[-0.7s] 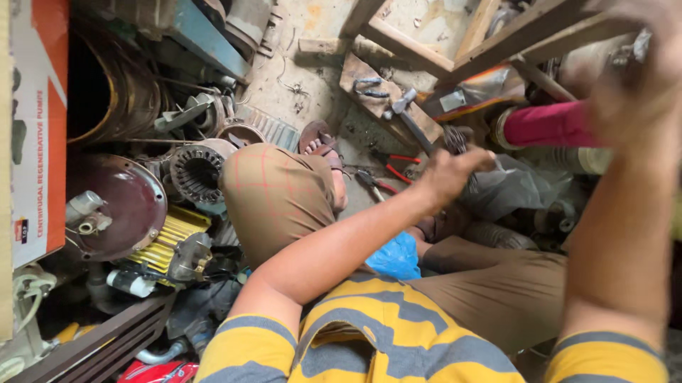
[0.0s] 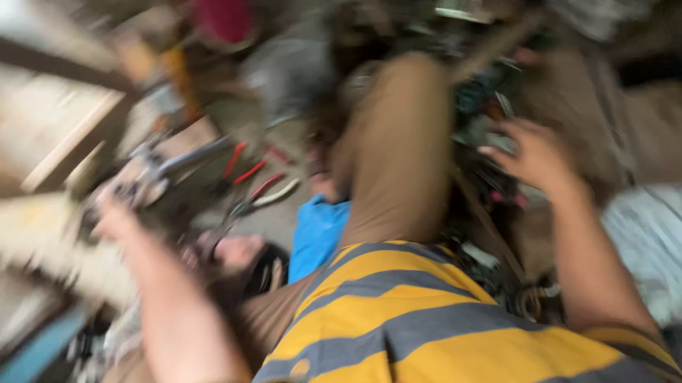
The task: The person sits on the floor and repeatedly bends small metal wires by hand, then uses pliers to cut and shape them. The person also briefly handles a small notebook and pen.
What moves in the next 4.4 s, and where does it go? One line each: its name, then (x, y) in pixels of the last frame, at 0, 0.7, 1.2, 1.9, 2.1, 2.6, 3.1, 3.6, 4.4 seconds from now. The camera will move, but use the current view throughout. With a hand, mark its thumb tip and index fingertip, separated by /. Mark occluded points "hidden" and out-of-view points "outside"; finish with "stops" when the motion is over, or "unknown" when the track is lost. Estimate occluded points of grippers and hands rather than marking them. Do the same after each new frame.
dark coiled wire bundle: (98, 211) (108, 203) (113, 198) stops
small worn notebook with blue pen attached: hidden hidden hidden (503, 133) (375, 176) (255, 149) (252, 167) (252, 173) (279, 174)
left hand: (104, 167)/(99, 214) (107, 190)/(109, 211) unknown
right hand: (484, 151)/(497, 128) (461, 125)/(468, 114) (442, 96)/(457, 85) (539, 129)/(544, 118) (403, 163)/(405, 138) (382, 144)/(360, 121) (308, 181)/(311, 173) (296, 205)/(290, 175) (321, 165)/(307, 127)

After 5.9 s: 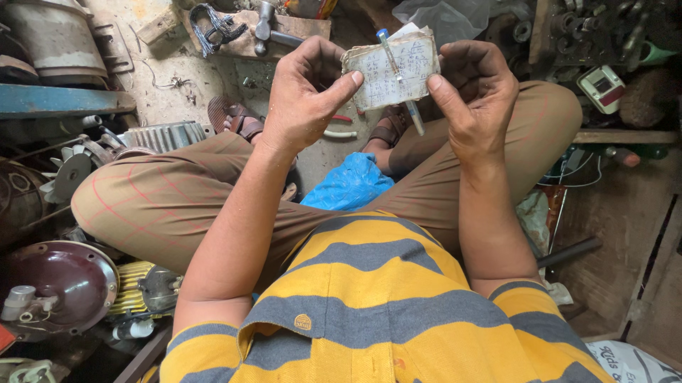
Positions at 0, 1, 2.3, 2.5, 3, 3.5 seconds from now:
small worn notebook with blue pen attached: (391, 70) (372, 77) (379, 76) (381, 79) (379, 79) (290, 32)
left hand: (360, 77)/(348, 68) (380, 94)/(356, 39) (382, 97)/(363, 40) (383, 101)/(368, 47) (384, 102)/(367, 46) (307, 57)/(277, 8)
right hand: (431, 79)/(449, 53) (413, 83)/(432, 63) (400, 78)/(399, 71) (402, 81)/(401, 74) (405, 84)/(404, 76) unknown

